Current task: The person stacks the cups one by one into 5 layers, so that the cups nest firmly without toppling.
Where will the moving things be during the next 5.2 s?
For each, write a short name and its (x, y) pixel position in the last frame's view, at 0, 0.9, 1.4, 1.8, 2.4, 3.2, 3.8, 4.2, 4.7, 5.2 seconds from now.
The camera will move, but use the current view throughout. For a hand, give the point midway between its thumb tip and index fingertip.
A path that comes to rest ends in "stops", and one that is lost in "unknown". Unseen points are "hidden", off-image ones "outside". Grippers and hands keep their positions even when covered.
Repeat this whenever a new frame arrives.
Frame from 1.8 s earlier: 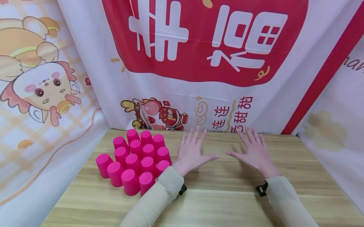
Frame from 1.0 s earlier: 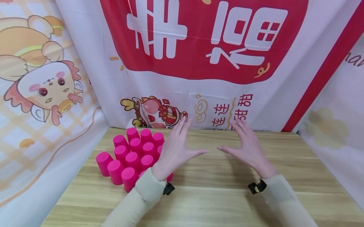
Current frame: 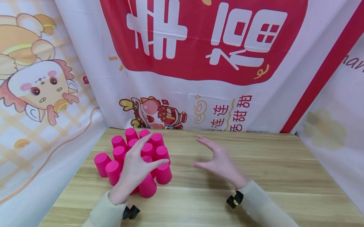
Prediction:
pink plastic cup: (163, 173) (163, 173) (165, 171) (166, 171) (181, 164) (217, 153) (244, 148) (255, 150) (261, 150) (262, 151)
pink plastic cup: (147, 186) (147, 186) (154, 186) (155, 185) (157, 185) (158, 186) (158, 185) (158, 185) (160, 185) (180, 176)
left hand: (157, 145) (146, 168) (150, 175) (152, 180) (153, 179) (154, 179) (153, 179) (154, 179) (155, 179) (173, 170)
right hand: (191, 151) (168, 166) (160, 166) (159, 165) (176, 157) (213, 146) (243, 141) (254, 142) (259, 143) (260, 144)

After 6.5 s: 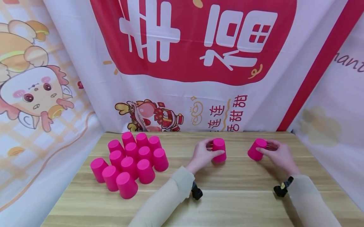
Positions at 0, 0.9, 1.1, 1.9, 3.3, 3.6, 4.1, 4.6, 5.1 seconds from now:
pink plastic cup: (219, 151) (235, 144) (237, 149) (243, 149) stops
left hand: (217, 144) (235, 137) (237, 143) (236, 147) (214, 133) (205, 138) (193, 148) (179, 154) (167, 158)
right hand: (258, 143) (257, 144) (258, 144) (257, 144) (250, 127) (241, 129) (226, 135) (210, 143) (193, 152)

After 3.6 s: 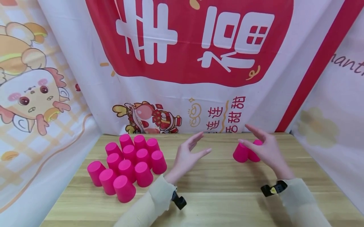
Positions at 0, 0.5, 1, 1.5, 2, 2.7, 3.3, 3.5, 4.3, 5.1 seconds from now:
pink plastic cup: (159, 162) (159, 162) (159, 162) (159, 162) (159, 162) (159, 162) (159, 162) (159, 162) (160, 161) (169, 158)
pink plastic cup: (143, 174) (143, 174) (143, 174) (143, 174) (143, 174) (143, 174) (151, 175) stops
left hand: (204, 140) (191, 150) (177, 157) (165, 161) (152, 162) (145, 160) (149, 167) (150, 168) stops
right hand: (240, 131) (224, 137) (208, 145) (191, 154) (180, 160) unknown

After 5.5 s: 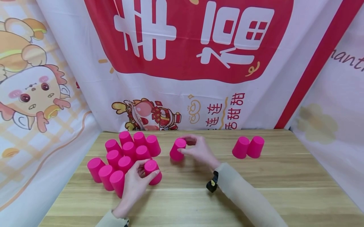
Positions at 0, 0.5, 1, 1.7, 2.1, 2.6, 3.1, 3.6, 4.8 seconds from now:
pink plastic cup: (178, 149) (191, 146) (208, 138) (224, 143) (226, 146) stops
pink plastic cup: (153, 172) (153, 172) (153, 172) (157, 172) (165, 165) (176, 157) (187, 150) (201, 145) (212, 147)
left hand: (152, 164) (152, 165) (152, 164) (155, 163) (161, 157) (172, 150) (185, 142) (198, 138) (211, 140)
right hand: (176, 144) (190, 140) (209, 133) (223, 136) (224, 139) stops

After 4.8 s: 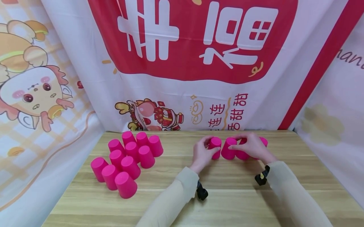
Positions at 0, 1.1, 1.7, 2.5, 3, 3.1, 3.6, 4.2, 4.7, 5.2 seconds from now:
pink plastic cup: (126, 185) (126, 185) (126, 185) (126, 185) (126, 185) (126, 185) (126, 185) (131, 185) (132, 184) (133, 183)
left hand: (214, 141) (209, 139) (190, 134) (169, 148) (147, 152) (142, 154) (127, 163) (126, 170) (128, 174) (129, 174)
right hand: (227, 142) (227, 137) (225, 128) (203, 140) (185, 148) (181, 149) (168, 154) (157, 152) (151, 152) (143, 152)

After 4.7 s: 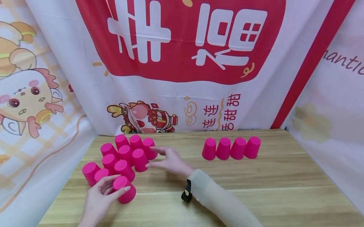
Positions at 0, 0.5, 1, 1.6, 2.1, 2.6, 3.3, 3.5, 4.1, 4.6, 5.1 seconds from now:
pink plastic cup: (140, 160) (140, 160) (140, 166) (147, 165) (160, 161) (174, 156) (192, 147) (195, 148) stops
pink plastic cup: (125, 190) (126, 189) (125, 189) (126, 189) (126, 189) (126, 189) (126, 189) (126, 189) (131, 181) (152, 161) (165, 148)
left hand: (122, 178) (123, 178) (122, 178) (122, 178) (122, 178) (123, 179) (122, 178) (123, 179) (130, 174) (150, 155) (163, 142)
right hand: (145, 155) (136, 156) (134, 160) (141, 160) (156, 156) (171, 151) (190, 142) (193, 143) stops

